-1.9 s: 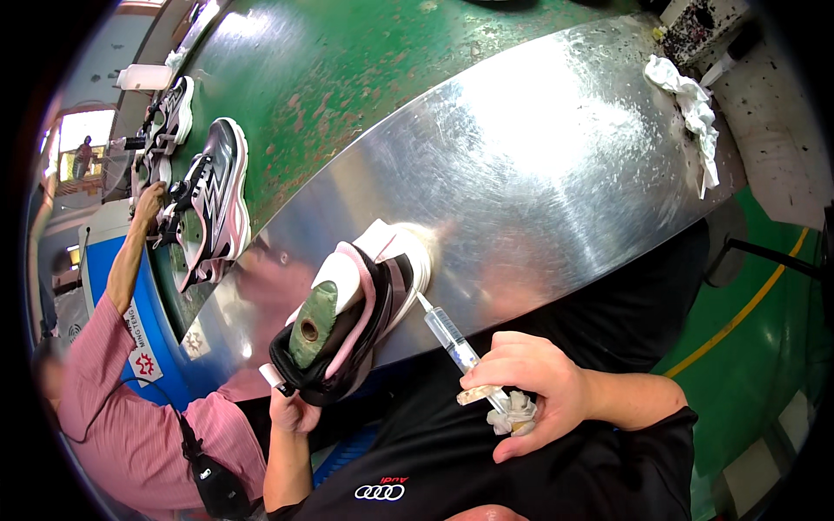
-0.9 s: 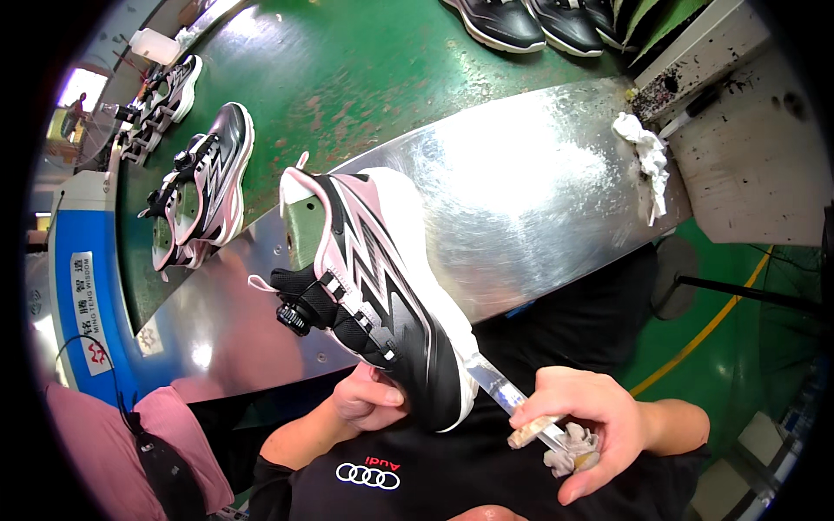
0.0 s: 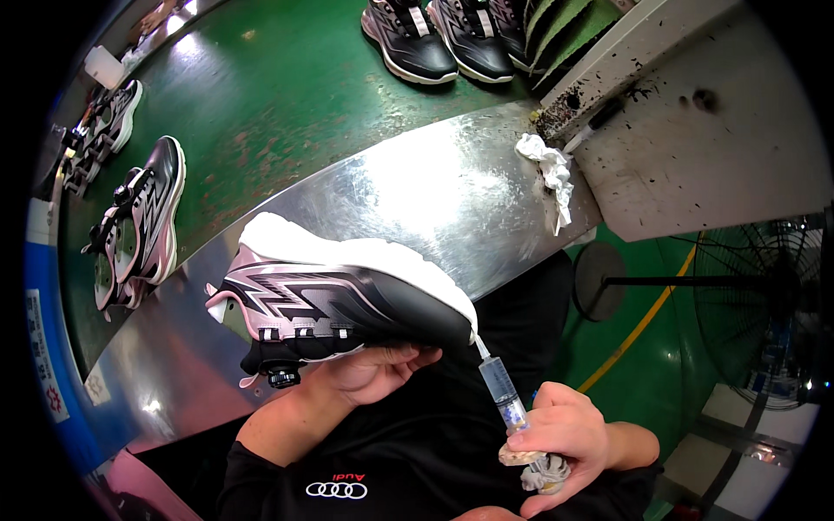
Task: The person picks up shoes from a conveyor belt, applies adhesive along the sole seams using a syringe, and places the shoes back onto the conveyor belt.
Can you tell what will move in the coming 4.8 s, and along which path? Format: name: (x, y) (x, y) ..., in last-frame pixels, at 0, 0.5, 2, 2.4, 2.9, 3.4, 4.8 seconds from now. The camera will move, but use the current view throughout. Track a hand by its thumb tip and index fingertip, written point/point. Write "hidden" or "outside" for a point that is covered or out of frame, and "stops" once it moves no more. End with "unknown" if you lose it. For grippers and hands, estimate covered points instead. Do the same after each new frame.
clear adhesive syringe: (508, 404) (484, 395) (446, 286) (442, 284) (388, 264) (369, 265) (441, 232)
black and pink sneaker: (341, 297) (341, 277) (250, 316) (269, 344) (274, 354) (275, 347) (384, 42)
left hand: (409, 355)/(413, 284) (405, 330)/(428, 298) (187, 370)/(157, 328) (269, 398)/(242, 368) (283, 408)/(253, 387) (279, 401)/(242, 372) (294, 125)/(289, 112)
right hand: (518, 516)/(506, 447) (468, 471)/(469, 432) (428, 378)/(444, 307) (426, 384)/(440, 299) (404, 375)/(390, 272) (380, 372)/(370, 275) (425, 276)/(450, 217)

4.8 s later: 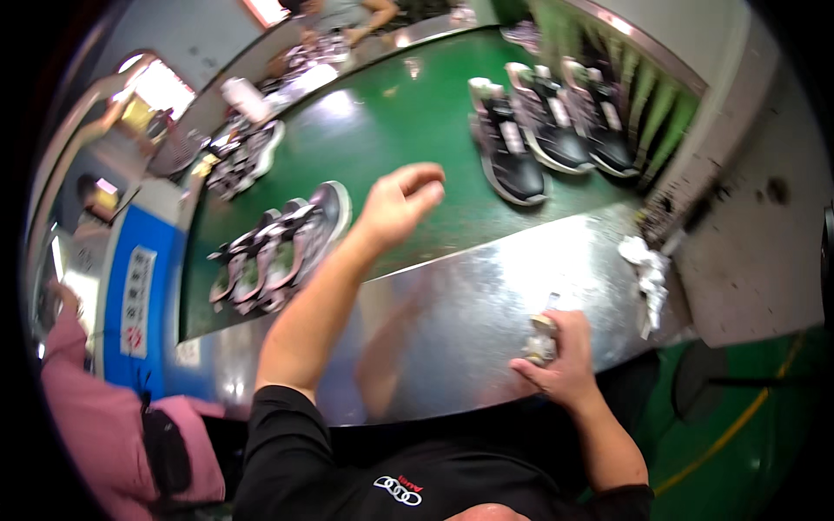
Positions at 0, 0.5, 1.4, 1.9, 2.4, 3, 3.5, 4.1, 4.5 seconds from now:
clear adhesive syringe: (545, 332) (562, 332) (604, 362) (548, 365) (441, 386) (423, 383) (435, 378) (456, 373) (467, 382)
black and pink sneaker: (310, 234) (333, 238) (401, 329) (339, 353) (328, 373) (323, 372) (324, 366) (337, 343) (333, 328)
left hand: (435, 215)/(433, 202) (339, 261)/(312, 236) (361, 261)/(370, 272) (352, 315)/(364, 262) (372, 373)/(362, 303) (377, 386)/(362, 317) (366, 370)/(359, 299) (339, 329)/(363, 278) (329, 313)/(371, 271)
right hand: (522, 368)/(556, 321) (529, 364)/(561, 321) (585, 390)/(611, 336) (574, 459)/(566, 354) (580, 486)/(449, 392) (553, 486)/(432, 387) (548, 488)/(445, 382) (531, 456)/(474, 376) (533, 458)/(486, 388)

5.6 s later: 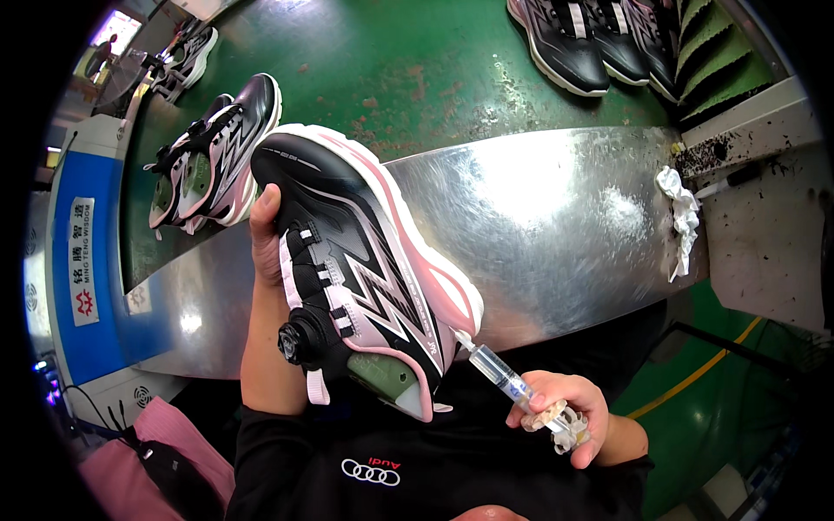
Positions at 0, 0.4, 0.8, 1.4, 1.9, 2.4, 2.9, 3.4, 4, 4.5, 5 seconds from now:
clear adhesive syringe: (513, 387) (512, 380) (499, 366) (472, 356) (471, 372) (468, 398) (517, 466) (577, 479) (565, 456) (544, 446) (541, 443)
black and pink sneaker: (365, 267) (354, 273) (331, 293) (329, 296) (349, 320) (379, 323) (397, 333) (435, 307) (447, 299) (442, 278) (442, 278)
left hand: (264, 184)/(311, 153) (260, 185)/(304, 164) (232, 246)/(258, 231) (234, 322)/(242, 297) (278, 388)/(278, 333) (345, 428)/(370, 363) (399, 429)/(446, 384) (487, 398)/(517, 323) (511, 369)/(530, 343) (506, 367)/(538, 333) (504, 369)/(539, 336)
right hand: (577, 474)/(526, 403) (567, 462)/(520, 397) (537, 455)/(504, 386) (493, 449)/(475, 378) (484, 460)/(472, 393) (480, 493)/(468, 419) outside/(514, 493) outside/(566, 512) outside/(539, 491) (501, 489)/(519, 473) (493, 484)/(515, 467)

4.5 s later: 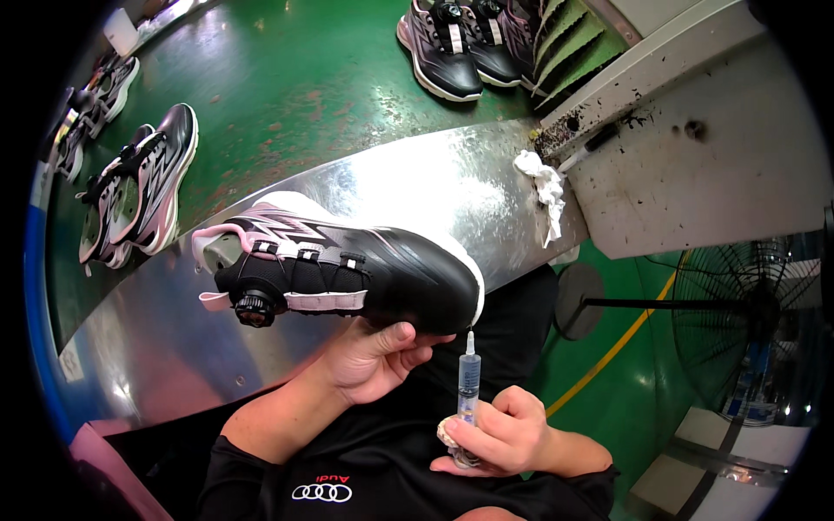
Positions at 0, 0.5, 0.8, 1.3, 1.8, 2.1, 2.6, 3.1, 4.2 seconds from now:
clear adhesive syringe: (467, 397) (464, 398) (462, 398) (539, 366) (482, 225) (478, 228) (480, 224) (480, 229) (460, 255)
black and pink sneaker: (339, 267) (338, 266) (338, 265) (335, 274) (333, 185) (408, 57) stops
black and pink sneaker: (156, 180) (156, 180) (156, 180) (156, 180) (156, 180) (156, 180) (181, 157) (217, 227) (248, 274)
left hand: (406, 327)/(428, 297) (404, 326)/(429, 297) (404, 325)/(430, 297) (374, 352)/(404, 317) (323, 262)/(335, 219) (354, 148)/(357, 147) (166, 202)/(147, 182) (213, 313)/(160, 252) (235, 250)/(216, 172)
right hand: (444, 453)/(451, 425) (436, 452)/(446, 423) (439, 444)/(444, 423) (475, 424)/(517, 390) (448, 268)/(475, 226) (447, 265)/(476, 223) (445, 269)/(472, 227) (449, 274)/(475, 230) (603, 336)/(486, 253)

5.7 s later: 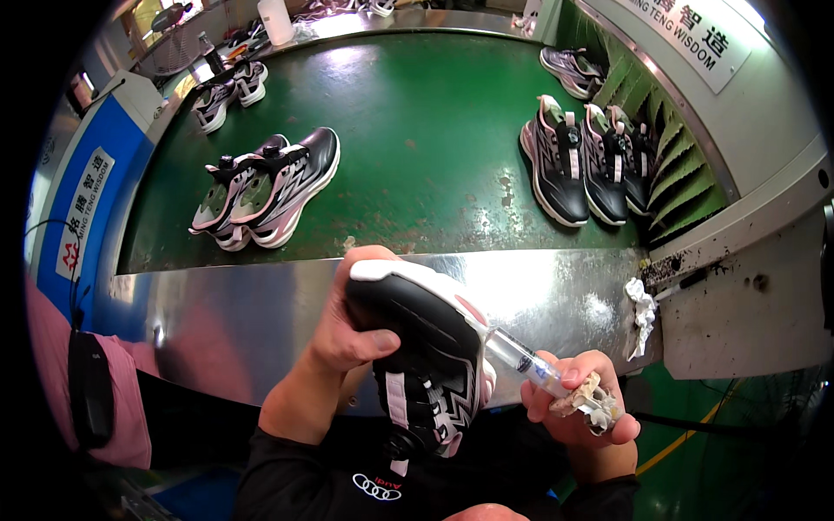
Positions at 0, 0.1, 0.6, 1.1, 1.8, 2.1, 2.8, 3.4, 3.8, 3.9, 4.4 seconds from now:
clear adhesive syringe: (545, 376) (541, 376) (519, 382) (510, 411) (506, 429) (502, 429) (490, 414) (475, 418) (476, 425) (478, 427) (504, 469)
black and pink sneaker: (424, 354) (419, 349) (404, 335) (389, 330) (380, 333) (374, 333) (334, 348) (343, 371) (368, 381) (376, 378) (392, 379)
left hand: (395, 346)/(394, 255) (389, 335)/(386, 246) (366, 282)/(397, 243) (330, 250)/(368, 229) (339, 233)/(372, 223) (350, 232)/(381, 227) (264, 300)/(287, 289) (273, 397)/(283, 365) (321, 449)/(331, 401) (336, 460)/(349, 409) (384, 473)/(420, 429)
right hand: (644, 435)/(565, 379) (634, 438)/(558, 380) (588, 447)/(529, 391) (568, 478)/(515, 424) (554, 496)/(516, 442) (539, 499)/(512, 444) (504, 483)/(494, 426) (484, 486)/(480, 432) (484, 500)/(477, 443) (488, 507)/(479, 445) outside/(508, 489)

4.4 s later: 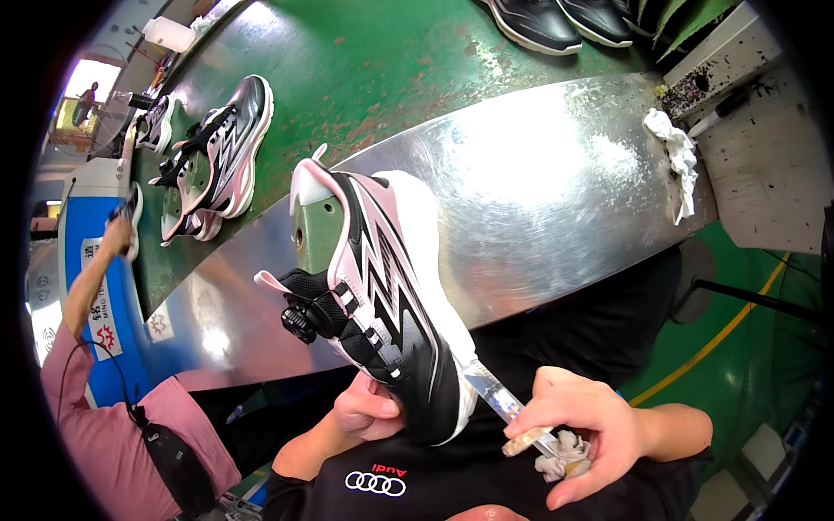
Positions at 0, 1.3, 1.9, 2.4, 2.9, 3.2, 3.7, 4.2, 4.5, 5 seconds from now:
clear adhesive syringe: (506, 404) (585, 407) (564, 394) (594, 402) (578, 213) (565, 214) (562, 192) (571, 194) (585, 215) (620, 223)
black and pink sneaker: (384, 300) (429, 263) (429, 233) (441, 226) (389, 272) (445, 15) stops
black and pink sneaker: (229, 150) (229, 150) (229, 150) (229, 150) (229, 150) (229, 150) (249, 141) (266, 141) (346, 206) (385, 205)
left hand: (386, 415)/(422, 353) (508, 328)/(518, 259) (498, 312)/(532, 271) (504, 314)/(535, 281) (363, 405)/(388, 323) (408, 112)/(426, 107) (282, 175)/(286, 163) (255, 181)/(242, 160) (331, 293)/(285, 237) (322, 130)/(320, 154)
right hand: (540, 508)/(509, 436) (551, 494)/(567, 451) (534, 440)/(540, 425) (541, 458)/(566, 447) (541, 276)/(568, 220) (531, 264)/(556, 209) (529, 256)/(554, 200) (533, 253)/(563, 199) (548, 257)/(572, 203) (596, 260)/(615, 205)

